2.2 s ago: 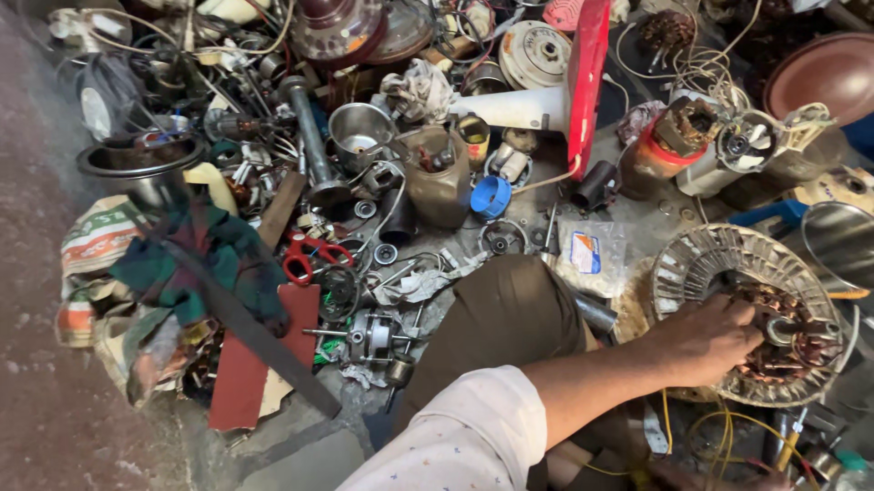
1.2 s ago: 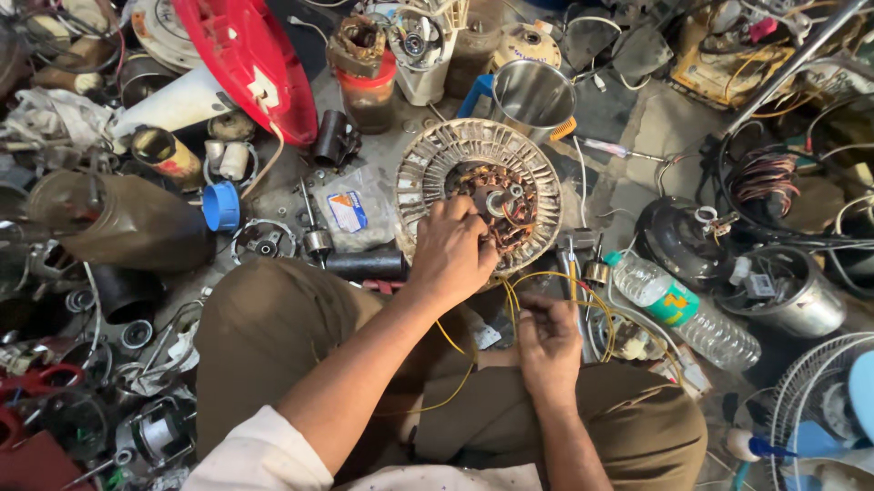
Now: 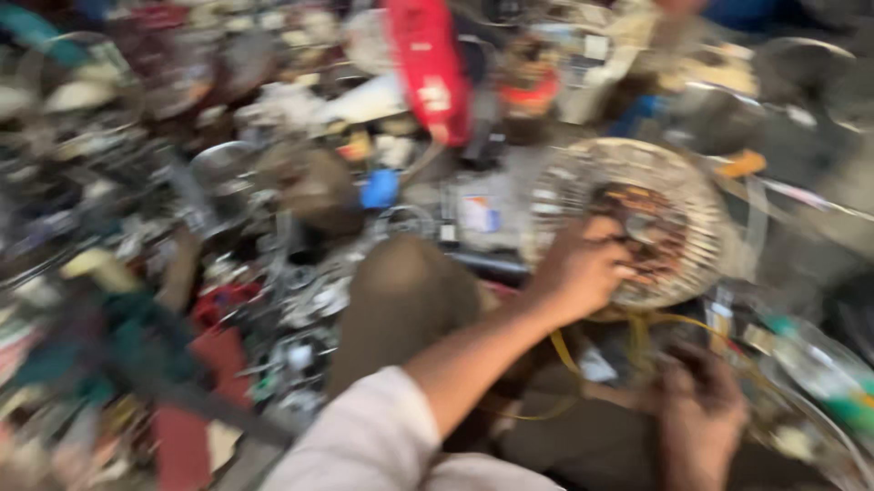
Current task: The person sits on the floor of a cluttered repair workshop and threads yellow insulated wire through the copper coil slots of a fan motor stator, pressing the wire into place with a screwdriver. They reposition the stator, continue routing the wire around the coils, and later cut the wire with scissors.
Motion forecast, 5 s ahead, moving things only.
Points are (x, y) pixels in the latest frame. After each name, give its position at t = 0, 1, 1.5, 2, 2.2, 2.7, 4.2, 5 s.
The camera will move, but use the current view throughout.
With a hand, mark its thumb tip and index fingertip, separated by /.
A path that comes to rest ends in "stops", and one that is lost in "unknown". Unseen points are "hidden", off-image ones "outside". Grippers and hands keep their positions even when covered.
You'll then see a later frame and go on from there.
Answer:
red-handled scissors: (227, 300) (227, 300) (212, 205) (515, 426) (618, 429) (612, 397) (587, 354) (591, 349)
copper-wound fan motor stator: (639, 235) (604, 245) (604, 245) (604, 245) (604, 245) (637, 238) (624, 212) (625, 211)
left hand: (623, 273)/(620, 263) (187, 343)/(183, 322) (232, 327)/(227, 308) (434, 456)/(439, 448) (529, 378)/(553, 347) (613, 278)/(612, 263) (594, 239)/(590, 235) (594, 239)/(590, 235)
right hand: (673, 364)/(676, 348) (645, 369)/(651, 353) (626, 374)/(629, 361) outside/(482, 443) (609, 456)/(589, 419) (620, 418)/(610, 390) (624, 358)/(585, 357) (626, 358)/(588, 357)

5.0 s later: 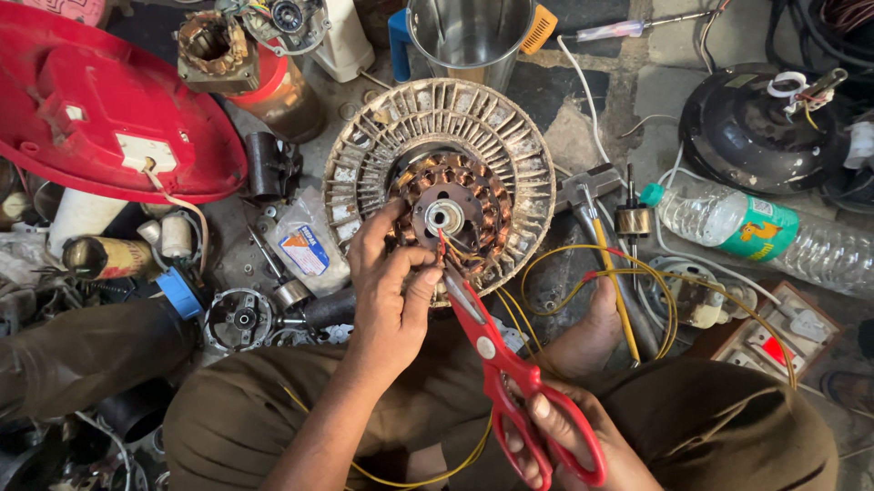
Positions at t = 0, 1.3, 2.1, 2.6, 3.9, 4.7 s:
red-handled scissors: (509, 375) (509, 371) (493, 370) (517, 406) (436, 456) (436, 456)
copper-wound fan motor stator: (451, 211) (452, 212) (440, 216) (438, 218) (390, 228) (392, 234)
left hand: (435, 268)/(429, 263) (441, 270)/(430, 258) (430, 275)/(417, 261) (423, 280)/(414, 264) (379, 273)/(383, 264) (389, 302)/(384, 277)
right hand: (541, 401)/(506, 404) (534, 397)/(502, 404) (513, 398)/(482, 401) (520, 445)/(513, 415) (408, 327)/(420, 275) (412, 340)/(418, 274)

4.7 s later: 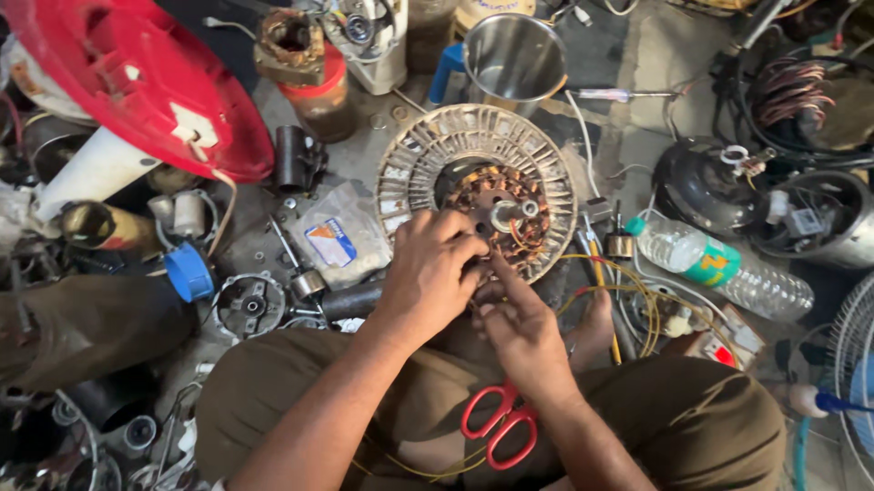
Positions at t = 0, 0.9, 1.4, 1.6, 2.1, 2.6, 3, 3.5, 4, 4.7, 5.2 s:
red-handled scissors: (504, 415) (504, 415) (504, 415) (504, 415) (504, 415) (504, 415) (504, 415) (504, 415) (504, 415) (534, 428) (503, 441)
copper-wound fan motor stator: (497, 215) (496, 216) (496, 215) (494, 215) (496, 216) (495, 215) (498, 215) (515, 210) (506, 225) (499, 255) (499, 255)
left hand: (479, 274)/(482, 251) (469, 264)/(473, 252) (468, 263)/(468, 251) (465, 264)/(466, 250) (468, 262)/(467, 248) (466, 263)/(465, 248) (469, 263)/(469, 250) (467, 257)/(476, 239) (489, 273)/(490, 228) outside outside
right hand: (487, 312)/(492, 258) (485, 274)/(496, 263) (482, 273)/(490, 250) (482, 268)/(490, 260) (479, 268)/(486, 251) (496, 268)/(504, 260) (484, 272)/(493, 254) (504, 271)/(507, 257) (510, 424)/(512, 369) outside/(495, 446) outside/(459, 476)

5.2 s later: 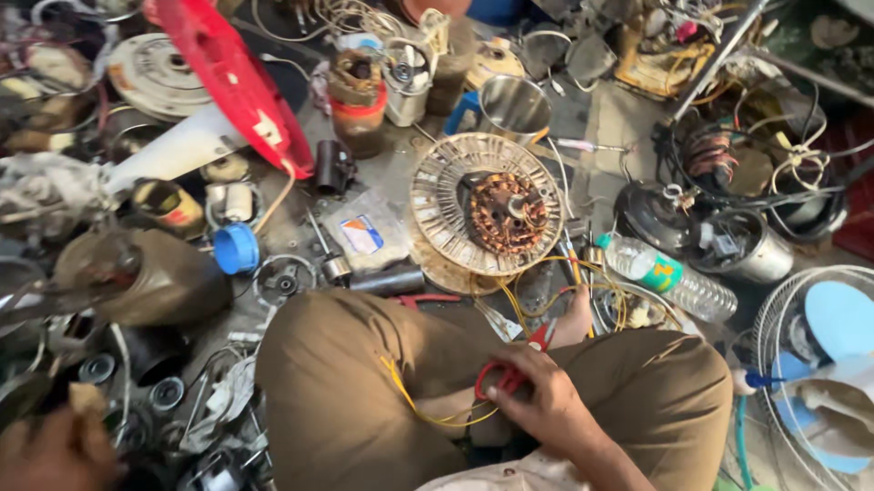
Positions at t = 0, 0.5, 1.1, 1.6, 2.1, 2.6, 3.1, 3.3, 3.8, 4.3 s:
copper-wound fan motor stator: (507, 211) (507, 211) (513, 190) (510, 187) stops
small piece of sandpaper: (86, 401) (530, 305) (533, 231) (502, 226) (497, 224) (525, 236) (498, 240) (496, 232) (490, 228) hidden
left hand: (86, 383)/(80, 395) (512, 317)/(524, 291) (502, 218)/(502, 210) (493, 216)/(495, 206) (490, 216)/(494, 206) (494, 214)/(492, 206) (492, 215)/(489, 208) stops
right hand: (489, 394)/(494, 353) (529, 310)/(519, 305) (540, 235)/(539, 236) (508, 229)/(506, 224) (499, 229)/(500, 225) (531, 239)/(526, 235) (505, 244)/(505, 241) (503, 234)/(497, 235) (496, 231)/(492, 234) (539, 253)/(541, 258)

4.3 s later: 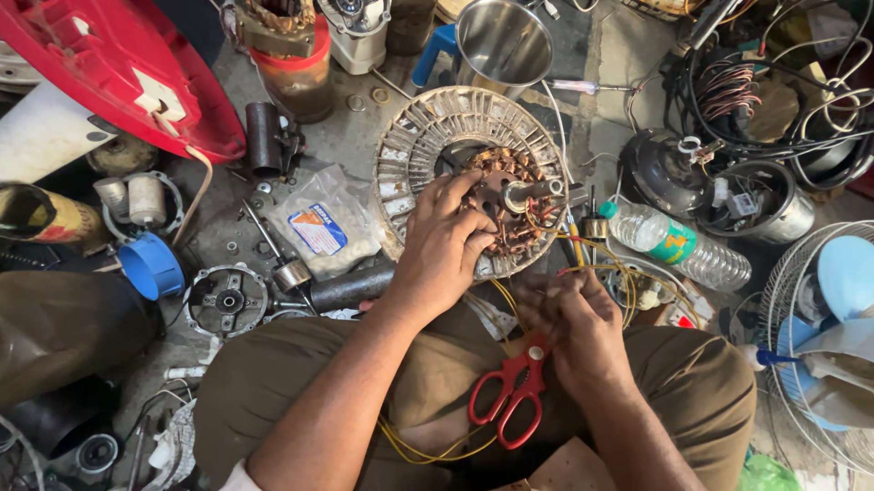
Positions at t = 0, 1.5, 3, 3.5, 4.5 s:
right hand: (562, 287)/(564, 292) (518, 264)/(531, 242) (504, 242)/(510, 229) (551, 285)/(545, 266) (502, 248)/(499, 247)

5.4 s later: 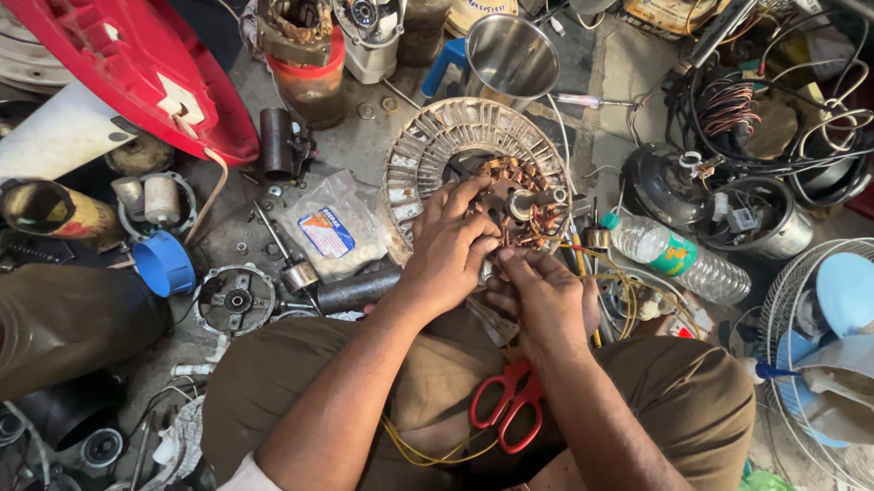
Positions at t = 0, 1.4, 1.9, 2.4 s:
small piece of sandpaper: (501, 250) (507, 244) (531, 272) (506, 251)
right hand: (512, 255)/(507, 255) (512, 246)/(519, 240) (541, 276)/(544, 259) (508, 251)/(517, 235)

